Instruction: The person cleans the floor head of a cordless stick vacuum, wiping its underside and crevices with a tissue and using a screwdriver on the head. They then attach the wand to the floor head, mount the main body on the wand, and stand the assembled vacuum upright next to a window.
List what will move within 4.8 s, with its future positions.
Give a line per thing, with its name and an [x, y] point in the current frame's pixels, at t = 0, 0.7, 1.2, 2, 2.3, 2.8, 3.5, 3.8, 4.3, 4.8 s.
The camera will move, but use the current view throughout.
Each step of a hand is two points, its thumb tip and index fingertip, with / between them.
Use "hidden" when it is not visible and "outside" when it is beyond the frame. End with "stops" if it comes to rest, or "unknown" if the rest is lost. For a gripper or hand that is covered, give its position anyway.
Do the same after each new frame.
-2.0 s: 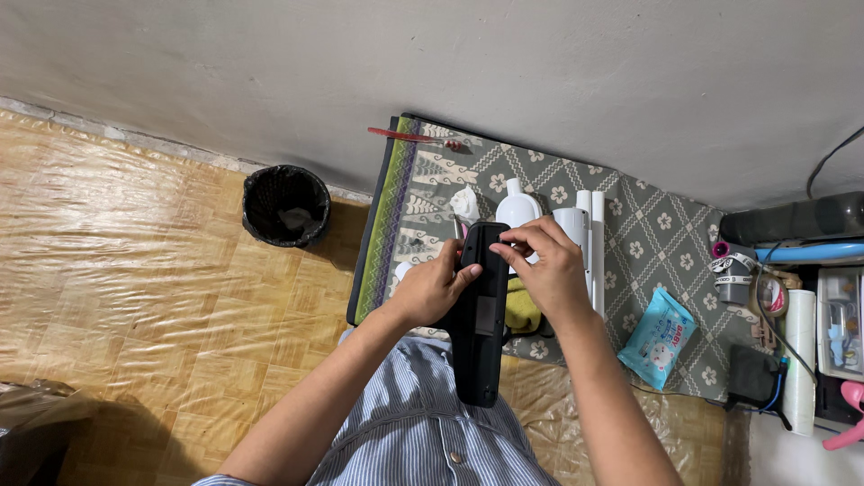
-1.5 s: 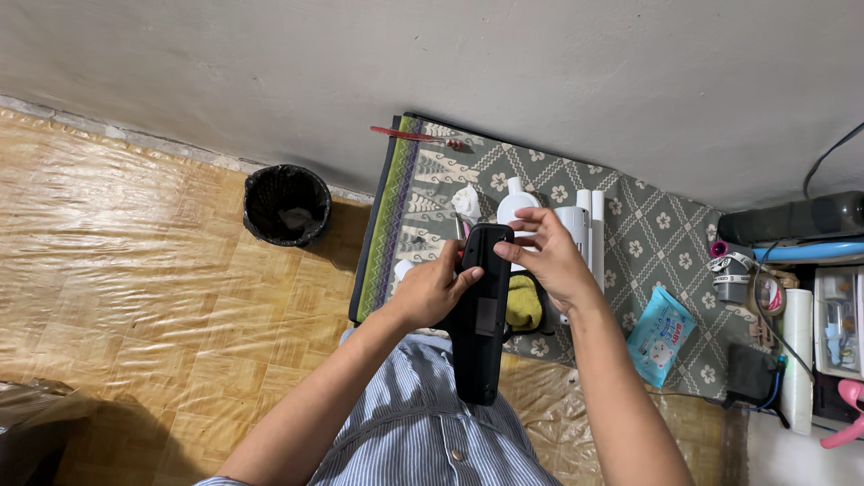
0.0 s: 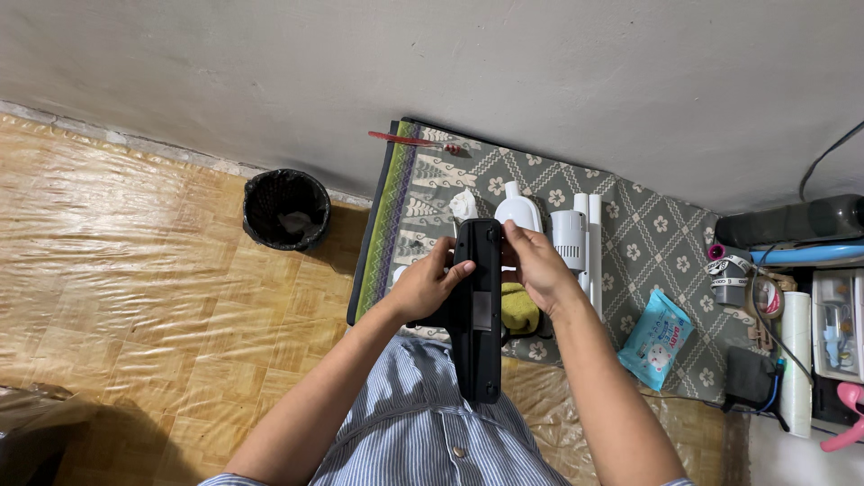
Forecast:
vacuum floor head, white with black underside: [478, 311] [428, 287] [412, 282] [424, 283] [404, 271] [411, 265] [419, 270] [419, 271] [425, 262] [422, 257]
crumpled white tissue: [463, 205] [463, 205] [463, 205] [476, 198] [413, 256] [424, 263] [408, 253] [397, 241] [411, 229] [418, 256]
left hand: [472, 264]/[459, 248] [379, 252]/[390, 259] [390, 283]/[384, 272] [402, 318]/[391, 262] [413, 310]/[395, 251] [423, 301]/[399, 241] [431, 307]/[406, 235] [429, 300]/[406, 234] [410, 291]/[396, 230] [414, 283]/[401, 230]
right hand: [509, 223]/[484, 234] [481, 269]/[480, 260] [507, 296]/[502, 286] [477, 199]/[483, 189] [417, 262]/[411, 250] [427, 264]/[427, 255] [408, 249]/[413, 239] [416, 254]/[413, 243] [430, 228]/[416, 211] [443, 265]/[430, 255]

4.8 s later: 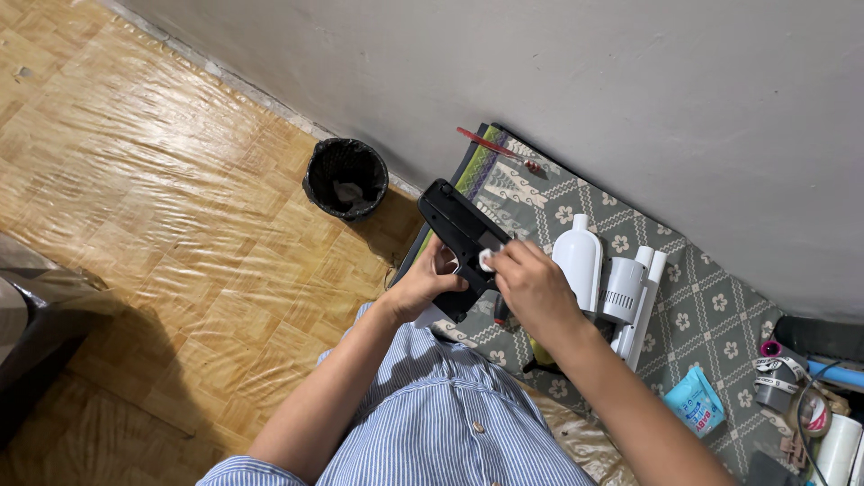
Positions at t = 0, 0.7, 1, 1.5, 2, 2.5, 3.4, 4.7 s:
vacuum floor head, white with black underside: [477, 261] [430, 260] [437, 258] [481, 266] [476, 261] [453, 279] [461, 245] [503, 353]
crumpled white tissue: [487, 259] [531, 196] [525, 194] stops
white vacuum wand tube: [645, 311] [645, 311] [645, 311] [645, 311] [645, 311] [645, 311] [638, 343] outside
red and black screwdriver: [501, 311] [501, 311] [501, 311] [501, 311] [506, 277] [508, 270] [524, 269] [524, 269]
left hand: [463, 283]/[463, 229] [413, 270]/[414, 252] [427, 260]/[429, 254] [474, 234]/[469, 229] [482, 251]/[488, 225] [476, 276]/[484, 252] [501, 290]/[510, 267] [583, 345]/[588, 319]
right hand: [499, 275]/[490, 261] [528, 192]/[532, 183] [522, 216]/[532, 201] [523, 301]/[504, 293] [497, 287]/[511, 283] [490, 272]/[506, 268] [602, 345]/[618, 342] [803, 316]/[777, 311]

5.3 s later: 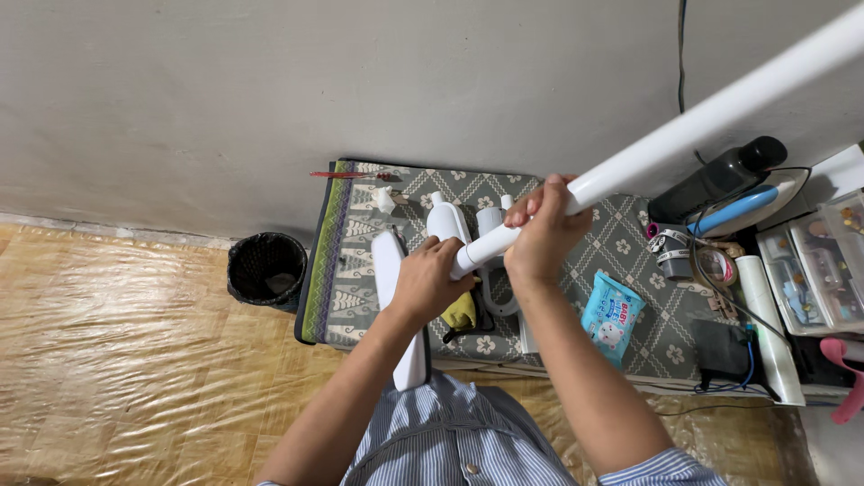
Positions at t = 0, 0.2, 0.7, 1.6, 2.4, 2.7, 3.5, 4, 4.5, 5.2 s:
vacuum floor head, white with black underside: [400, 308] [392, 302] [376, 304] [374, 274] [355, 262] stops
white vacuum wand tube: [635, 159] [625, 172] [593, 167] [437, 127] [433, 134] stops
white bottle-shaped vacuum dust cup: [445, 223] [445, 223] [445, 223] [445, 223] [448, 224] [449, 240] [463, 206] [467, 207] [483, 203] [475, 192]
grey-white vacuum motor body with loop handle: [491, 229] [491, 229] [491, 229] [491, 229] [494, 246] [492, 237] [527, 205] [520, 196] [549, 204] [533, 206]
left hand: [469, 279]/[459, 258] [460, 278]/[449, 258] [450, 265]/[454, 200] [435, 149]/[422, 119] [468, 249]/[452, 221] [468, 245]/[416, 250] [453, 185]/[487, 201] [461, 189]/[486, 212] [450, 179]/[497, 192] [481, 183]/[470, 211]
right hand: [550, 177]/[555, 186] [542, 184]/[546, 193] [487, 202]/[490, 209] [493, 251]/[504, 231] [501, 290]/[515, 291] [502, 277]/[509, 280] [597, 300]/[551, 268] [579, 283]/[554, 253] [607, 254]/[600, 241] [567, 256]/[572, 244]

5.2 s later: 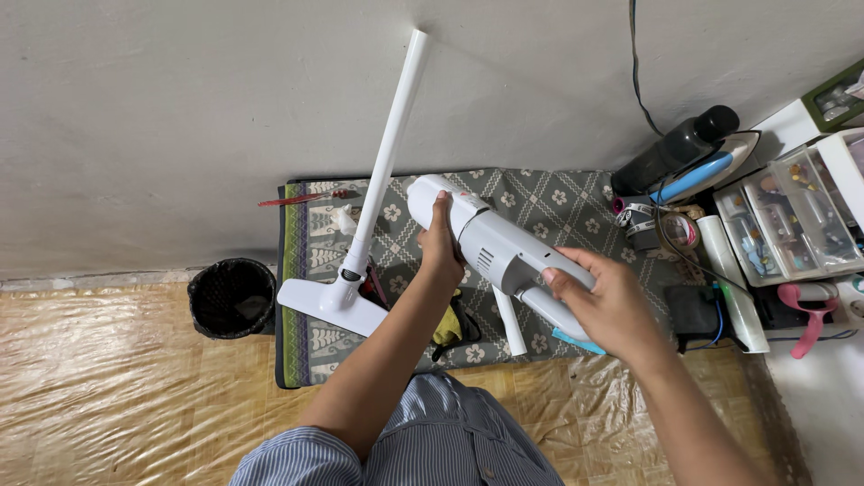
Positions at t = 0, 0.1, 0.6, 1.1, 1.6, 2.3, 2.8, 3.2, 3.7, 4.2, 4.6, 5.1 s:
vacuum floor head, white with black underside: [333, 305] [333, 305] [333, 305] [333, 305] [333, 305] [333, 305] [333, 305] [333, 305] [333, 305] [333, 305] [317, 343] outside
white vacuum wand tube: [387, 151] [387, 151] [387, 151] [387, 151] [387, 151] [387, 151] [387, 151] [387, 151] [387, 151] [395, 137] [331, 162] [149, 373]
white vacuum wand tube: [506, 311] [506, 311] [506, 311] [506, 311] [514, 231] [577, 202] [553, 204] [575, 189] [633, 81] [350, 13] [293, 144] [151, 287]
white bottle-shaped vacuum dust cup: [440, 205] [440, 205] [430, 193] [432, 216] [465, 251] [402, 311] [399, 305] [408, 288] [479, 270] [550, 261] [525, 268] [399, 263]
grey-white vacuum motor body with loop handle: [509, 257] [505, 258] [490, 255] [466, 290] [436, 332] [287, 405] [283, 400] [289, 374] [436, 361] [584, 305] [571, 323] [526, 277]
left hand: [444, 195]/[437, 218] [447, 197]/[432, 224] [447, 190]/[422, 205] [453, 219]/[409, 221] [475, 286]/[435, 221] [400, 370]/[377, 281] [397, 363]/[373, 274] [405, 342]/[387, 257] [474, 322]/[446, 215] [402, 170]/[370, 123] [348, 199]/[324, 191] [170, 395]/[150, 389]
right hand: [545, 273]/[548, 254] [539, 284]/[547, 263] [547, 281]/[542, 289] [520, 297]/[515, 301] [504, 273]/[508, 274] [537, 181]/[516, 198] [513, 179]/[492, 202] [537, 163]/[510, 191] [602, 129]/[520, 188] [488, 187]/[495, 192] [457, 214]/[465, 138] [346, 235]/[327, 216]

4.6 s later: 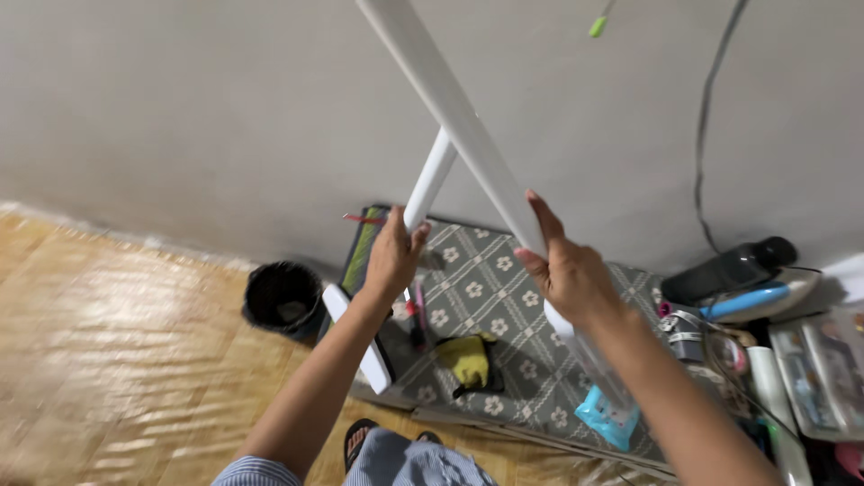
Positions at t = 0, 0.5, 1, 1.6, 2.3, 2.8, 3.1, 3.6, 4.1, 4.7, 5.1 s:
vacuum floor head, white with black underside: [359, 340] [176, 426] outside outside outside outside outside outside outside [239, 384] [260, 354]
white vacuum wand tube: [424, 192] [237, 308] [128, 404] [137, 393] [109, 407] [103, 409] [105, 414] [127, 425] [144, 425] [259, 381] [225, 396]
white vacuum wand tube: [466, 135] [363, 190] [256, 340] [240, 322] [218, 325] [228, 335] [243, 333] [245, 337] [238, 341] [230, 394] [178, 408]
white bottle-shaped vacuum dust cup: [566, 324] [444, 295] [504, 268] [473, 226] [457, 212] [484, 222] [490, 222] [489, 216] [465, 226] [371, 368] [330, 372]
grey-white vacuum motor body with loop handle: [602, 375] [571, 319] [541, 265] hidden hidden hidden hidden hidden hidden [456, 364] [399, 356]
left hand: [427, 224]/[410, 213] [243, 332]/[232, 321] [150, 396]/[136, 395] [156, 385]/[145, 382] [164, 389]/[152, 387] [164, 392]/[144, 390] [165, 399]/[146, 397] [183, 412]/[181, 406] [241, 392]/[231, 376] [293, 373]/[283, 345] [168, 378]/[205, 308]
right hand: [519, 254]/[543, 195] [425, 245]/[417, 224] [392, 294]/[369, 278] [384, 270]/[360, 262] [376, 286]/[351, 280] [357, 309]/[341, 310] [364, 307]/[348, 303] [350, 290]/[353, 291] [346, 290]/[353, 287] [311, 380]/[317, 368] [282, 371]/[288, 358]

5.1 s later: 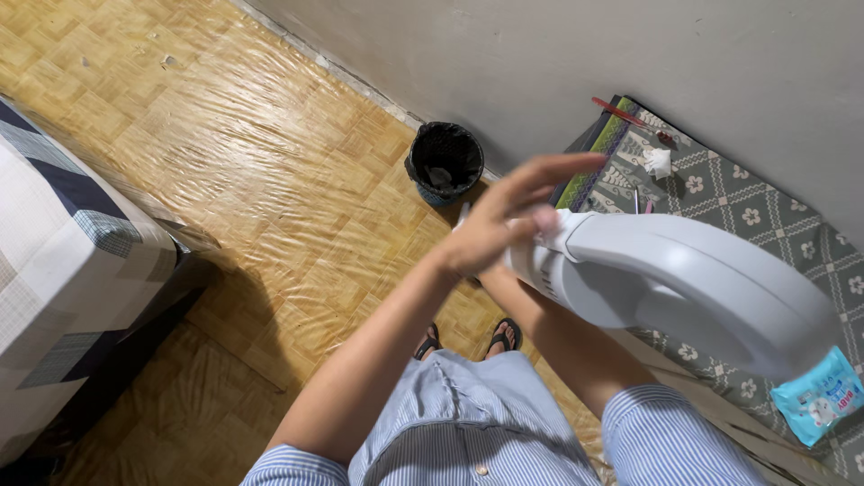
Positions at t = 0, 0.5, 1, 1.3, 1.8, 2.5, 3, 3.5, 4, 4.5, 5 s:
vacuum floor head, white with black underside: [464, 213] [400, 249] [413, 270] [428, 296] [447, 315] [497, 352] [491, 352] [449, 433] [498, 458] [530, 449] outside
white vacuum wand tube: [451, 242] [425, 248] [440, 267] [450, 280] hidden hidden hidden [479, 403] [516, 412] [541, 396] [550, 427]
white vacuum wand tube: [494, 248] [454, 244] [473, 262] [484, 274] hidden hidden hidden [547, 325] [550, 316] [561, 289] [612, 267]
white bottle-shaped vacuum dust cup: [531, 257] [479, 238] [498, 255] [511, 266] hidden hidden [546, 358] [679, 213] [629, 148] [605, 87] hidden
grey-white vacuum motor body with loop handle: [614, 270] [599, 256] [550, 245] [549, 236] [575, 329] [574, 359] [596, 370] hidden hidden hidden hidden
left hand: [558, 226]/[584, 163] [582, 250]/[585, 216] [539, 241]/[537, 215] [538, 237]/[537, 209] [534, 348]/[563, 277] [531, 358]/[536, 320] [548, 366]/[562, 319] [617, 304]/[590, 310] [632, 288]/[610, 304] [640, 220]/[624, 239] [735, 186]/[727, 175]
right hand: [485, 237]/[491, 227] [442, 258]/[441, 241] [508, 330]/[506, 324] [595, 261]/[629, 227] [603, 338]/[629, 332] [618, 408]/[639, 398] [668, 427]/[696, 415] [501, 378]/[534, 340] [498, 337]/[500, 345] [520, 330]/[531, 327] [523, 354]/[536, 358]

